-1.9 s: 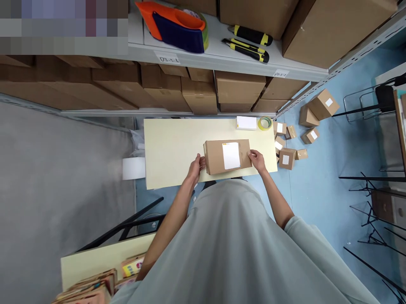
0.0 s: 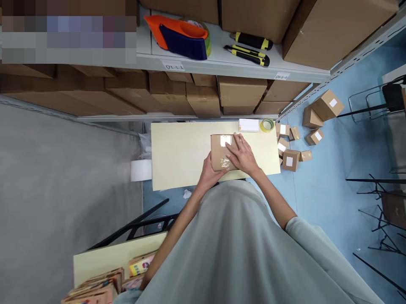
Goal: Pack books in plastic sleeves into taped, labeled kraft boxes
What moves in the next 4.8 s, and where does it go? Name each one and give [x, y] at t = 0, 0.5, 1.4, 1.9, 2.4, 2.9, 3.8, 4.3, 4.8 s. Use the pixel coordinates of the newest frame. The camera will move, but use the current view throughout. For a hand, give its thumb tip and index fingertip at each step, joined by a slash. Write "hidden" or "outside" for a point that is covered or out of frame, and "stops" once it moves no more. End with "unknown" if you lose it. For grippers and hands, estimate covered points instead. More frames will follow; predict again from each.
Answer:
taped kraft box with white label: [225, 152] [228, 153] [240, 155] [248, 159] [281, 152] [290, 146] stops
left hand: [229, 168]/[217, 151] [211, 156]/[215, 153] [227, 157]/[223, 155] [246, 157]/[242, 156] [291, 143]/[287, 140] [300, 143]/[299, 141] [224, 161]/[221, 163] [147, 186]/[153, 187] [134, 229]/[147, 227]
right hand: [228, 155]/[225, 144] [224, 160]/[228, 143] [263, 158]/[264, 153] [283, 162]/[275, 162] [315, 167]/[305, 165] [303, 160]/[297, 159] [248, 151]/[245, 150] [174, 171]/[179, 167] [143, 202]/[152, 196]

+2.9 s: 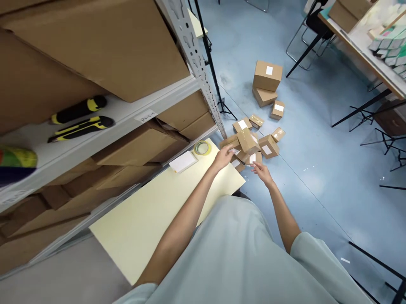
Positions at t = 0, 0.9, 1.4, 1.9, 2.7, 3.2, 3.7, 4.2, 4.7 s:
pink paperback book: outside outside outside outside outside outside outside outside [124, 278]
left hand: [235, 150]/[235, 146] [144, 245]/[151, 242] outside outside outside outside unknown
right hand: [251, 162]/[250, 161] [164, 216]/[171, 207] outside/[92, 292] outside outside outside outside outside [126, 295]/[141, 279]

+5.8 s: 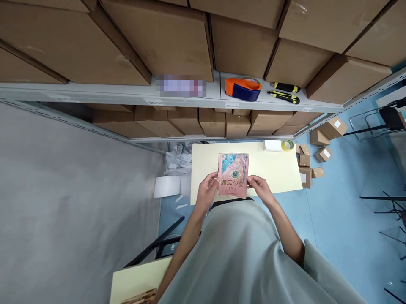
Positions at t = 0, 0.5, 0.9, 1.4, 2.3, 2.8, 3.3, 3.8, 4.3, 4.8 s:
pink paperback book: [233, 175] [233, 174] [238, 173] [240, 171] [244, 171] [242, 174] [242, 174] [249, 175] [238, 174] [227, 171]
left hand: [221, 177]/[220, 174] [238, 185]/[231, 174] [245, 184]/[240, 178] [244, 179]/[243, 181] [250, 180]/[247, 182] [228, 184]/[233, 184] [229, 183]/[229, 184] [258, 189]/[253, 185] [219, 187]/[216, 189] [203, 183]/[202, 186]
right hand: [248, 177]/[244, 183] [240, 183]/[241, 181] [248, 181]/[248, 179] [251, 175]/[251, 175] [255, 177]/[255, 175] [265, 172]/[262, 171] [267, 174]/[265, 173] [261, 181]/[260, 177] [265, 176]/[264, 174] [252, 173]/[253, 172]

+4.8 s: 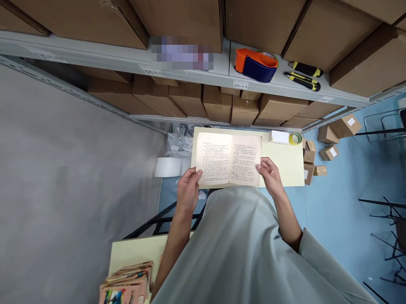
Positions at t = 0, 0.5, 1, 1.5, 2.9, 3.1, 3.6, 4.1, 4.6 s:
pink paperback book: [229, 160] [217, 154] [218, 158] [239, 162] [242, 165] [244, 166] [247, 165] [256, 170] [252, 168]
left hand: [202, 170]/[201, 172] [184, 161]/[185, 164] [188, 166]/[189, 167] [221, 174]/[217, 172] [220, 179]/[216, 181] [221, 179]/[217, 180] [231, 180]/[226, 180] [262, 187]/[249, 190] [245, 181]/[236, 185]
right hand: [257, 165]/[258, 164] [238, 159]/[243, 160] [240, 164]/[244, 163] [268, 172]/[268, 169] [277, 174]/[273, 169] stops

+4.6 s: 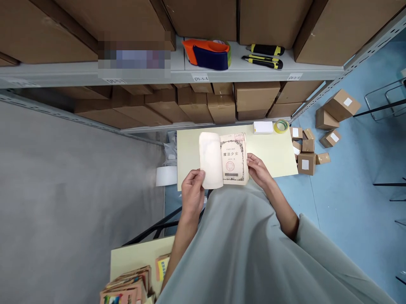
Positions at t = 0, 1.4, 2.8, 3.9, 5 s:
pink paperback book: [225, 160] [227, 171] [189, 150] [191, 142] [191, 142]
clear plastic sleeve: hidden hidden hidden [204, 172] [227, 166]
left hand: [204, 171]/[202, 177] [209, 171]/[211, 171] [179, 166]/[176, 155] [178, 175]/[177, 175] [194, 174]/[194, 176]
right hand: [244, 160]/[244, 159] [237, 164]/[239, 162] [197, 152]/[196, 146] [229, 164]/[234, 164] [257, 160]/[257, 161]

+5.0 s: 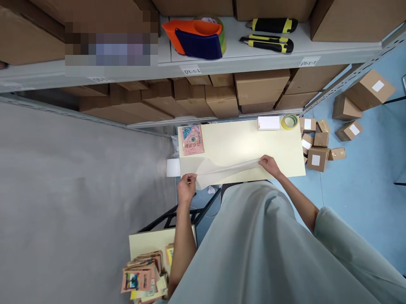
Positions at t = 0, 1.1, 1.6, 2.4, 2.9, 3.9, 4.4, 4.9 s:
pink paperback book: [192, 140] [192, 140] [192, 140] [192, 140] [192, 140] [210, 124] [255, 151] [275, 155]
clear plastic sleeve: [227, 168] [240, 160] [245, 160] [237, 159] [229, 158] [246, 156] [254, 159] [254, 159]
left hand: [194, 176]/[194, 177] [229, 165]/[230, 163] [223, 170]/[220, 166] [219, 166]/[215, 166] [201, 160]/[202, 160] [202, 131]/[202, 129] [254, 150]/[248, 149] [268, 158]/[265, 157]
right hand: [259, 162]/[260, 163] [294, 154]/[295, 155] [290, 153]/[289, 152] [238, 164]/[241, 168] [238, 162]/[240, 168] [236, 161]/[239, 168] [263, 151]/[258, 158] [284, 154]/[281, 153]

